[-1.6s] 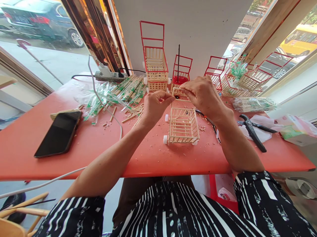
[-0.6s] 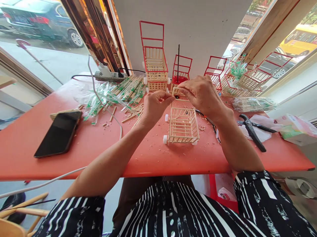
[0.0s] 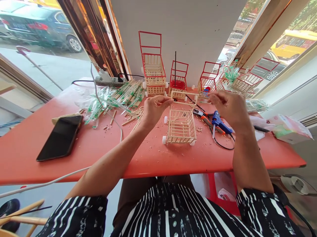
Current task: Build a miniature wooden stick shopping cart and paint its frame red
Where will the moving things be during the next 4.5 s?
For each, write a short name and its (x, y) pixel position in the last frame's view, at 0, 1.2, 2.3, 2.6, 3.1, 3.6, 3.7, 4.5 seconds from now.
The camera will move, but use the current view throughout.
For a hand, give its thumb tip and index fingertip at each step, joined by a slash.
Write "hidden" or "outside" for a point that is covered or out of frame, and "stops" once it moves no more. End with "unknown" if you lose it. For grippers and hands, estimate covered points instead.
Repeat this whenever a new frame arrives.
unpainted wooden stick shopping cart: (181, 122) (181, 122) (171, 116) (171, 116) stops
left hand: (171, 100)/(173, 102) (167, 112)/(168, 114) (160, 109)/(160, 110) (156, 109)/(159, 105) (158, 110)/(161, 107) (157, 110)/(161, 108) (157, 110)/(161, 108) (153, 104)/(153, 106)
right hand: (207, 96)/(204, 98) (189, 113)/(191, 120) (177, 107)/(178, 111) (180, 107)/(178, 107) stops

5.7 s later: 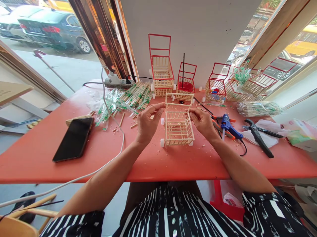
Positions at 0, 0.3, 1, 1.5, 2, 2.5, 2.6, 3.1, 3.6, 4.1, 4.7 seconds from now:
left hand: (161, 109)/(165, 104) (161, 109)/(164, 104) (161, 110)/(168, 107) (161, 112)/(169, 104) (164, 106)/(166, 104) (165, 105)/(167, 106) (165, 105)/(167, 106) (166, 104)/(167, 108) (163, 99)/(166, 106) (172, 91)/(170, 91) (168, 94)/(164, 96)

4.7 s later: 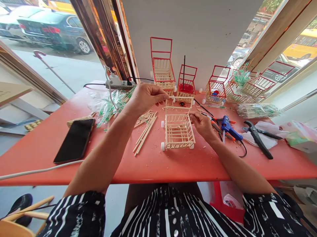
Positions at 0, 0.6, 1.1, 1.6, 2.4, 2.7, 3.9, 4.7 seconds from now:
left hand: (170, 96)/(166, 98) (169, 92)/(167, 98) (169, 96)/(167, 100) (159, 97)/(159, 92) (154, 87)/(154, 82) (159, 86)/(161, 88) (170, 96)/(170, 100) (170, 95)/(169, 100)

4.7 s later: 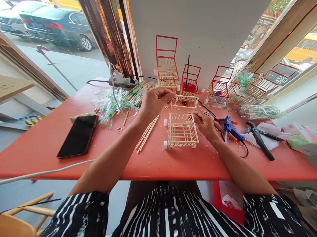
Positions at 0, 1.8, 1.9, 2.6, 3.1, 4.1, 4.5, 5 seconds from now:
right hand: (192, 113)/(192, 119) (192, 113)/(189, 118) (192, 113)/(189, 119) (192, 113)/(192, 121) (193, 113)/(190, 120) (193, 115)/(191, 113) (192, 115)/(192, 115) (199, 112)/(192, 118)

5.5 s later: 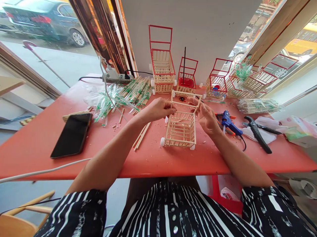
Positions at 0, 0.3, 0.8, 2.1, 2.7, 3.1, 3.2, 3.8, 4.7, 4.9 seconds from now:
unpainted wooden stick shopping cart: (181, 124) (181, 125) (181, 124) (181, 125) (181, 124) (182, 124) (182, 124) (182, 125) (179, 114) (179, 113)
left hand: (175, 111)/(175, 115) (174, 111)/(174, 115) (175, 111)/(173, 116) (176, 111)/(174, 116) (177, 111)/(173, 117) (177, 110)/(173, 116) (178, 110)/(173, 116) (177, 110)/(174, 116) (173, 101)/(170, 106) (172, 99)/(169, 105)
right hand: (200, 103)/(188, 101) (237, 88)/(222, 80) unknown

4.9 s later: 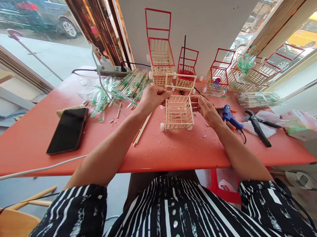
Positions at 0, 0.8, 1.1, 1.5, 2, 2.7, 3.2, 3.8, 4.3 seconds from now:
unpainted wooden stick shopping cart: (179, 107) (178, 105) (178, 106) (178, 106) (178, 105) (177, 106) (191, 92) (198, 86) (199, 84)
left hand: (172, 93)/(168, 99) (168, 95)/(171, 95) (168, 95)/(170, 95) (168, 94)/(170, 95) (168, 94)/(170, 95) (169, 94)/(171, 95) (164, 90)/(168, 89) (182, 109)/(182, 105) (183, 105)/(179, 105)
right hand: (199, 94)/(188, 101) (196, 97)/(186, 95) (190, 103)/(186, 97) (190, 101)/(190, 104) (190, 99)/(188, 110) (182, 106)/(182, 108) (197, 93)/(194, 98) (210, 83)/(200, 89) (210, 84)/(201, 88)

